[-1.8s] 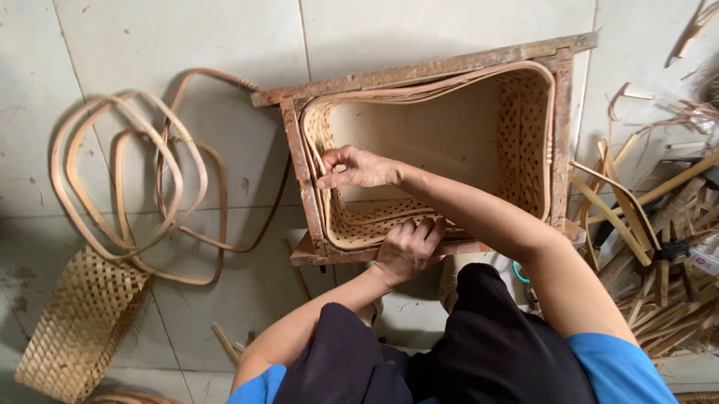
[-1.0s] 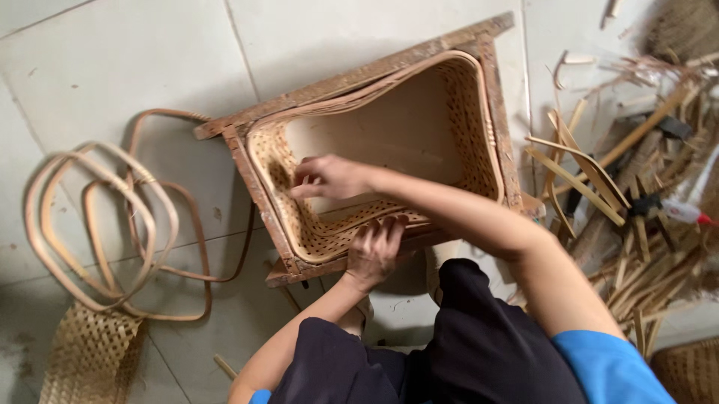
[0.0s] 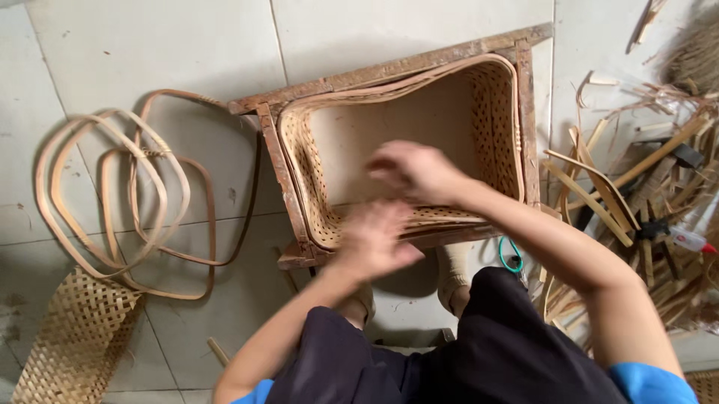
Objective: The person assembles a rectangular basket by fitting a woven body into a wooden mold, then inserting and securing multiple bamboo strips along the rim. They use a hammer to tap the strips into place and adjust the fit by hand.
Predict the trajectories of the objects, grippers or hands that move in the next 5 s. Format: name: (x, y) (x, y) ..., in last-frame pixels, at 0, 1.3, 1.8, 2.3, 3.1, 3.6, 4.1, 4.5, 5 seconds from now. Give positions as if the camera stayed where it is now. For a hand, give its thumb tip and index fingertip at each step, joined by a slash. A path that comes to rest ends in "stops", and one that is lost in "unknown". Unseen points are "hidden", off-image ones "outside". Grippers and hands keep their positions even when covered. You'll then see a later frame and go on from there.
wooden mold frame with woven basket body: (399, 149) (368, 125) (363, 130) (372, 153) (380, 142) (376, 146) stops
knife with wooden handle: hidden hidden (594, 190) (594, 190) (594, 190) (594, 190) (594, 190) (602, 189) (689, 261)
left hand: (406, 246)/(387, 205) (387, 233)/(395, 198) (414, 250)/(438, 212) (444, 281)/(434, 247) (480, 227)/(466, 197) (481, 219)/(476, 197) (494, 198)/(482, 185) (497, 196)/(484, 184) (490, 188)/(488, 176)
right hand: (382, 174)/(378, 164) (532, 203)/(544, 178) (469, 247)/(470, 224) (645, 147)/(664, 137) outside (558, 187)/(560, 187) (578, 199)/(590, 191) (567, 211)/(594, 191) (693, 295)/outside

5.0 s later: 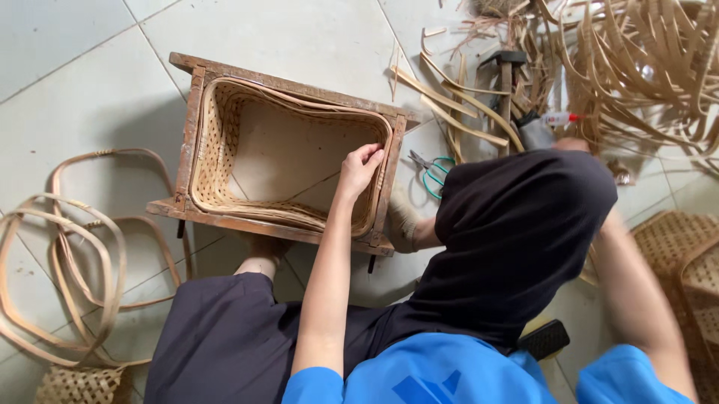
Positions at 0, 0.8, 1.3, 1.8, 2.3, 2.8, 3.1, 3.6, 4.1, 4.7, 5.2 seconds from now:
knife with wooden handle: (539, 137) (391, 241) (405, 249) (399, 242) (410, 248) (389, 274) (390, 276) (390, 274) (411, 273) (607, 299) (484, 192)
left hand: (382, 151)/(380, 145) (393, 162)/(384, 154) (393, 161)/(383, 153) (393, 160)/(384, 152) (390, 164)/(381, 151) (379, 203)/(387, 157) (381, 203)/(388, 158) (381, 205)/(388, 159) (380, 206)/(390, 160) (383, 196)/(375, 155) (392, 171)/(371, 147)
right hand: (556, 160)/(568, 138) (397, 206)/(406, 200) (396, 198)/(400, 197) (390, 191)/(393, 189) (392, 201)/(392, 201) (381, 224)/(388, 227) (383, 226)/(390, 228) (384, 224)/(390, 228) (388, 225)/(385, 228) (552, 212)/(523, 198) (480, 146)/(478, 146)

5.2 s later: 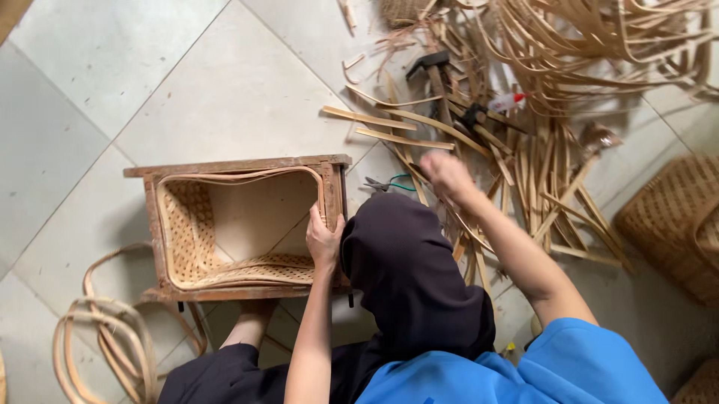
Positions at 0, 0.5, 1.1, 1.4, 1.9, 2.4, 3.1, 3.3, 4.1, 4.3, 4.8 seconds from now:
knife with wooden handle: (447, 202) hidden hidden hidden hidden hidden hidden hidden (421, 170) stops
wide curved bamboo strip: (449, 130) (433, 108) (418, 68) (312, 133) (172, 219) (189, 213) (224, 209) (224, 208) (230, 211) (239, 197) (239, 197)
left hand: (341, 215)/(316, 200) (340, 211)/(321, 200) (292, 208)/(278, 186) (262, 222)/(244, 209) (263, 216)/(262, 208) (269, 213)/(270, 209) (284, 210)/(294, 209) (288, 211)/(294, 209) (291, 206)/(296, 209) (322, 226)/(322, 218) (328, 243)/(326, 230)
right hand: (427, 159)/(428, 158) (476, 140)/(476, 127) (370, 104)/(376, 92) (107, 201)/(115, 191) (108, 229)/(118, 216) (143, 215)/(143, 203) (203, 207)/(203, 203) (209, 208)/(205, 204) (265, 106)/(259, 94) (352, 87)/(355, 85) (308, 66)/(299, 54)

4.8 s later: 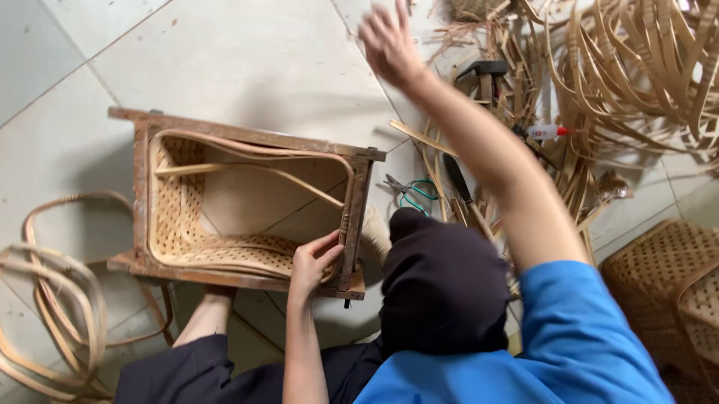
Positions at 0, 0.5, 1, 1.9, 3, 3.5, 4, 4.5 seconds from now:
thin pale bamboo strip: (427, 140) (427, 140) (427, 140) (521, 192) (220, 223) (242, 197) (257, 204) (258, 177)
left hand: (341, 248)/(339, 233) (350, 238)/(338, 216) (348, 242)/(342, 227) (329, 222)/(330, 212) (310, 226)/(296, 212) (307, 222)/(299, 209) (320, 214)/(323, 212) (307, 193)/(309, 197)
right hand: (369, 47)/(365, 29) (330, 98)/(348, 86) (451, 200)/(458, 198) (588, 190)/(592, 193) (92, 219)/(103, 200) (185, 179)/(175, 169) (210, 190)/(204, 182) (216, 192)/(189, 178)

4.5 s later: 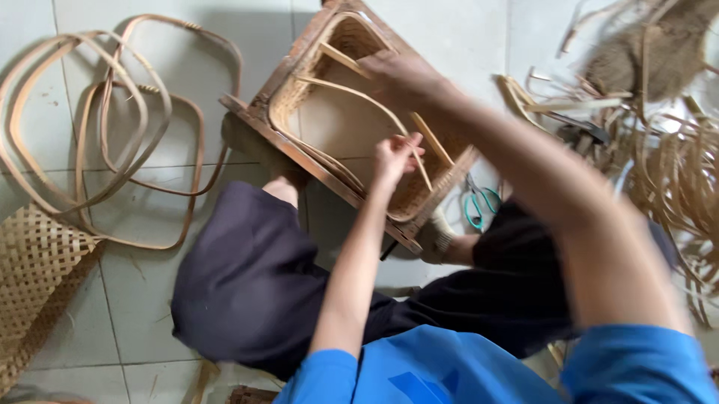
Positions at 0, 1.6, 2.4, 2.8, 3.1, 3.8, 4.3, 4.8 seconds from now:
claw hammer: (586, 144) (591, 151) (547, 168) (478, 195) (497, 172) (496, 52) (354, 40) (325, 120)
thin pale bamboo strip: (380, 108) (383, 93) stops
left hand: (416, 142)/(407, 149) (366, 180)/(368, 141) (399, 187)/(392, 157) (402, 185)/(393, 156) (405, 185)/(395, 155) (402, 193)/(392, 163) (399, 198)/(392, 164) (397, 187)/(397, 164)
right hand: (370, 93)/(361, 67) (545, 159)/(573, 149) (527, 189)/(525, 192) (478, 211)/(475, 197) (484, 187)/(487, 180) (487, 66)/(491, 68) (359, 53)/(356, 49) (330, 130)/(319, 120)

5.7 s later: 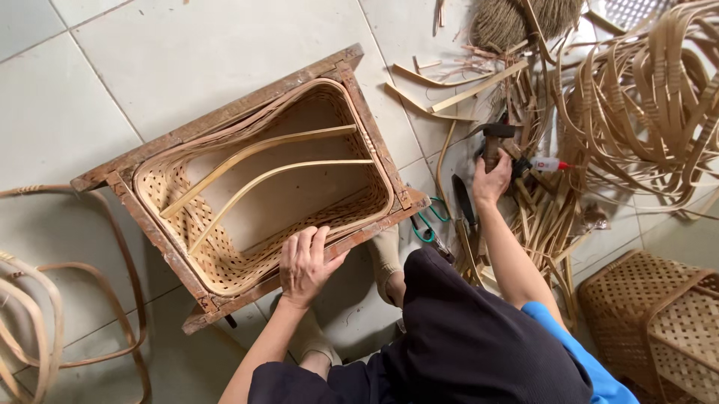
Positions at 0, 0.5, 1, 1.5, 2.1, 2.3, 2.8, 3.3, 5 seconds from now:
short bamboo strip: (427, 110) (419, 107) (393, 147) (415, 208) (427, 210) (373, 178) (341, 159) (345, 157) (341, 165)
left hand: (345, 251)/(325, 227) (345, 252)/(324, 232) (343, 257)/(329, 235) (347, 255)/(328, 233) (350, 253)/(328, 231) (350, 253)/(329, 235) (348, 255)/(330, 238) (289, 151)/(280, 136) (328, 260)/(305, 239)
right hand: (479, 156)/(499, 144) (394, 92)/(393, 91) (391, 50)/(370, 60) (372, 225)/(374, 218) (369, 219)/(374, 209) (339, 153)/(340, 162) (319, 92)/(316, 101) (313, 102)/(319, 111) (380, 86)/(384, 77)

